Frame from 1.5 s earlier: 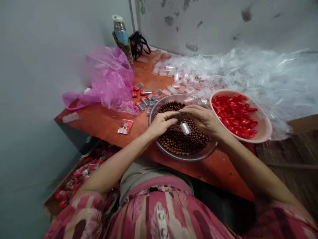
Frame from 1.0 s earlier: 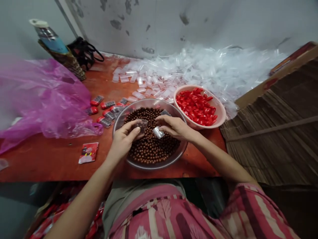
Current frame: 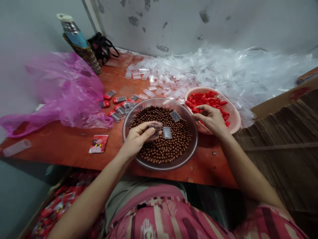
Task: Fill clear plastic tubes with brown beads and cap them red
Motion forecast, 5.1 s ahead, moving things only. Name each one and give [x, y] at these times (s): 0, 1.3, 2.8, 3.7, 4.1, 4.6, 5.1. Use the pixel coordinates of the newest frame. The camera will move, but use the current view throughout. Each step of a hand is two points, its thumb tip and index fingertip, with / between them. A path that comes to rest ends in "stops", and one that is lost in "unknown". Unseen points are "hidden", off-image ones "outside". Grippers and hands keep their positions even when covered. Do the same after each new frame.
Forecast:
clear plastic tube: [155, 129] [149, 135] [144, 126] hidden hidden hidden hidden
clear plastic tube: [167, 133] [167, 133] [167, 133] [162, 123] [163, 130] [157, 134] [160, 126]
red plastic cap: [196, 110] [152, 130] [144, 117] hidden hidden hidden hidden
left hand: [156, 129]/[158, 124] [154, 136]/[161, 133] [146, 123]/[146, 119] [154, 131]/[155, 118] [152, 133]/[158, 128] [138, 125]/[141, 114] [153, 131]/[156, 123]
right hand: [192, 114]/[192, 110] [157, 137]/[154, 134] [160, 126]/[158, 102] [155, 128]/[156, 116] [160, 137]/[161, 135] [155, 138]/[151, 140] [154, 135]/[157, 127]

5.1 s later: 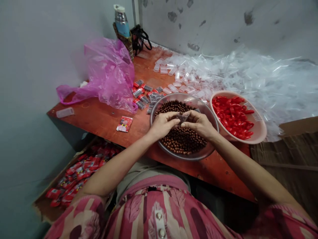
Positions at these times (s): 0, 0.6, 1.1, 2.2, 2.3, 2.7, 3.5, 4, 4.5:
clear plastic tube: [182, 119] [195, 129] [192, 122] [188, 122] [185, 121] [182, 123] stops
red plastic cap: hidden hidden hidden [197, 121] [194, 117] [190, 117] [186, 120] [184, 117] [187, 120]
red plastic cap: hidden hidden hidden [203, 113] [201, 113] hidden hidden hidden [197, 119]
left hand: [180, 121]/[183, 115] [189, 130]/[191, 126] [186, 122]/[186, 118] [185, 122]/[188, 117] [184, 122]/[187, 117] [184, 121]/[187, 118] [181, 123]/[186, 119] [180, 120]/[183, 114] [181, 123]/[186, 117]
right hand: [181, 125]/[183, 119] [195, 124]/[189, 122] [231, 109]/[226, 109] [204, 117]/[199, 110] [199, 117]/[197, 109] [192, 121]/[188, 112] [189, 125]/[184, 118] [188, 119]/[186, 108] [200, 115]/[189, 113]

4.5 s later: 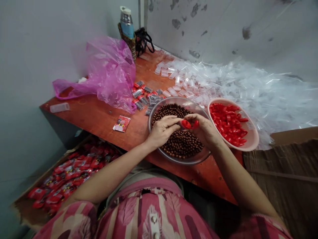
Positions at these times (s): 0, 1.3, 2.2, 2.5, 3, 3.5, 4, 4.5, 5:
clear plastic tube: hidden [192, 117] [179, 120] [170, 124] [181, 122] [184, 126] [188, 125] [182, 121] [183, 122]
left hand: [180, 126]/[185, 121] [167, 102]/[169, 94] [178, 124]/[178, 116] [168, 116]/[170, 110] [176, 124]/[180, 115] [183, 128]/[186, 123] [189, 126]/[192, 121] [186, 124]/[188, 120] [181, 118]/[185, 117]
right hand: [199, 119]/[188, 117] [194, 118]/[188, 113] [186, 123]/[181, 117] [176, 129]/[172, 128] [178, 130]/[175, 118] [192, 126]/[184, 122] [201, 122]/[197, 118] [230, 116]/[225, 115] unknown

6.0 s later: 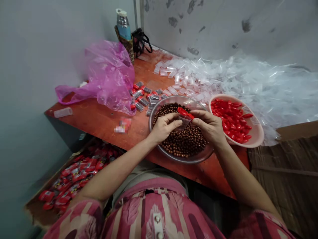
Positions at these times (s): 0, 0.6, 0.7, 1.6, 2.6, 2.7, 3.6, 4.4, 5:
clear plastic tube: [183, 121] [181, 123] [180, 124] [181, 123] [162, 82] [165, 89] hidden hidden hidden
red plastic cap: [185, 114] [186, 118] [185, 119] [184, 116] [164, 71] [168, 79] hidden hidden hidden
left hand: [184, 121]/[187, 116] [183, 125]/[188, 121] [183, 125]/[188, 122] [180, 121]/[184, 116] [168, 79]/[163, 76] [169, 85]/[165, 81] [167, 82]/[162, 71] [179, 111]/[177, 108] [175, 111]/[176, 109]
right hand: [191, 120]/[191, 112] [188, 127]/[188, 121] [188, 127]/[189, 124] [182, 128]/[185, 108] [221, 111]/[222, 104] [228, 113]/[227, 108] [232, 114]/[230, 114] [220, 93]/[219, 92] [194, 93]/[193, 92]

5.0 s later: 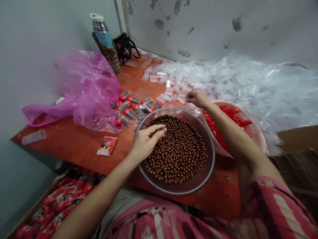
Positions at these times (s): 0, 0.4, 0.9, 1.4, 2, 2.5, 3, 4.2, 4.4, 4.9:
clear plastic tube: [189, 99] [174, 129] [174, 134] [168, 141] [179, 141] [178, 138] [180, 140] [175, 139] stops
left hand: [164, 131]/[166, 126] [171, 131]/[171, 120] [163, 135]/[162, 126] [160, 139]/[164, 125] [180, 148]/[184, 137] [180, 144]/[181, 131] [183, 146]/[185, 136] [179, 141]/[176, 131] stops
right hand: [187, 101]/[186, 100] [177, 133]/[174, 127] [176, 135]/[174, 134] [170, 151]/[162, 134] [187, 143]/[179, 137] [194, 134]/[190, 131] [183, 148]/[180, 149] [228, 123]/[222, 121] [244, 122]/[242, 119] [239, 121]/[238, 116]

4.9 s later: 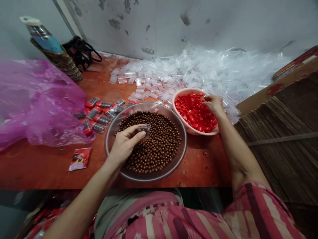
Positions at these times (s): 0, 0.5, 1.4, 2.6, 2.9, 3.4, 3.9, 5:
clear plastic tube: hidden hidden hidden hidden hidden hidden [137, 92] [140, 120]
red plastic cap: [205, 100] [151, 140] [143, 138] [136, 128] [125, 120] [113, 111] [105, 105] hidden
red plastic cap: hidden [151, 128] [152, 124] [159, 125] [152, 133] [141, 127] hidden hidden
left hand: [147, 132]/[146, 125] [148, 135]/[151, 128] [145, 135]/[151, 127] [140, 133]/[144, 122] [145, 137]/[150, 129] [138, 130]/[144, 122] [102, 102]/[99, 93] [141, 123]/[139, 118]
right hand: [204, 103]/[203, 99] [152, 129]/[149, 125] [155, 129]/[148, 122] [162, 126]/[160, 121] [149, 128]/[142, 127] [135, 119]/[135, 125] [140, 98]/[138, 94] [147, 130]/[140, 115]

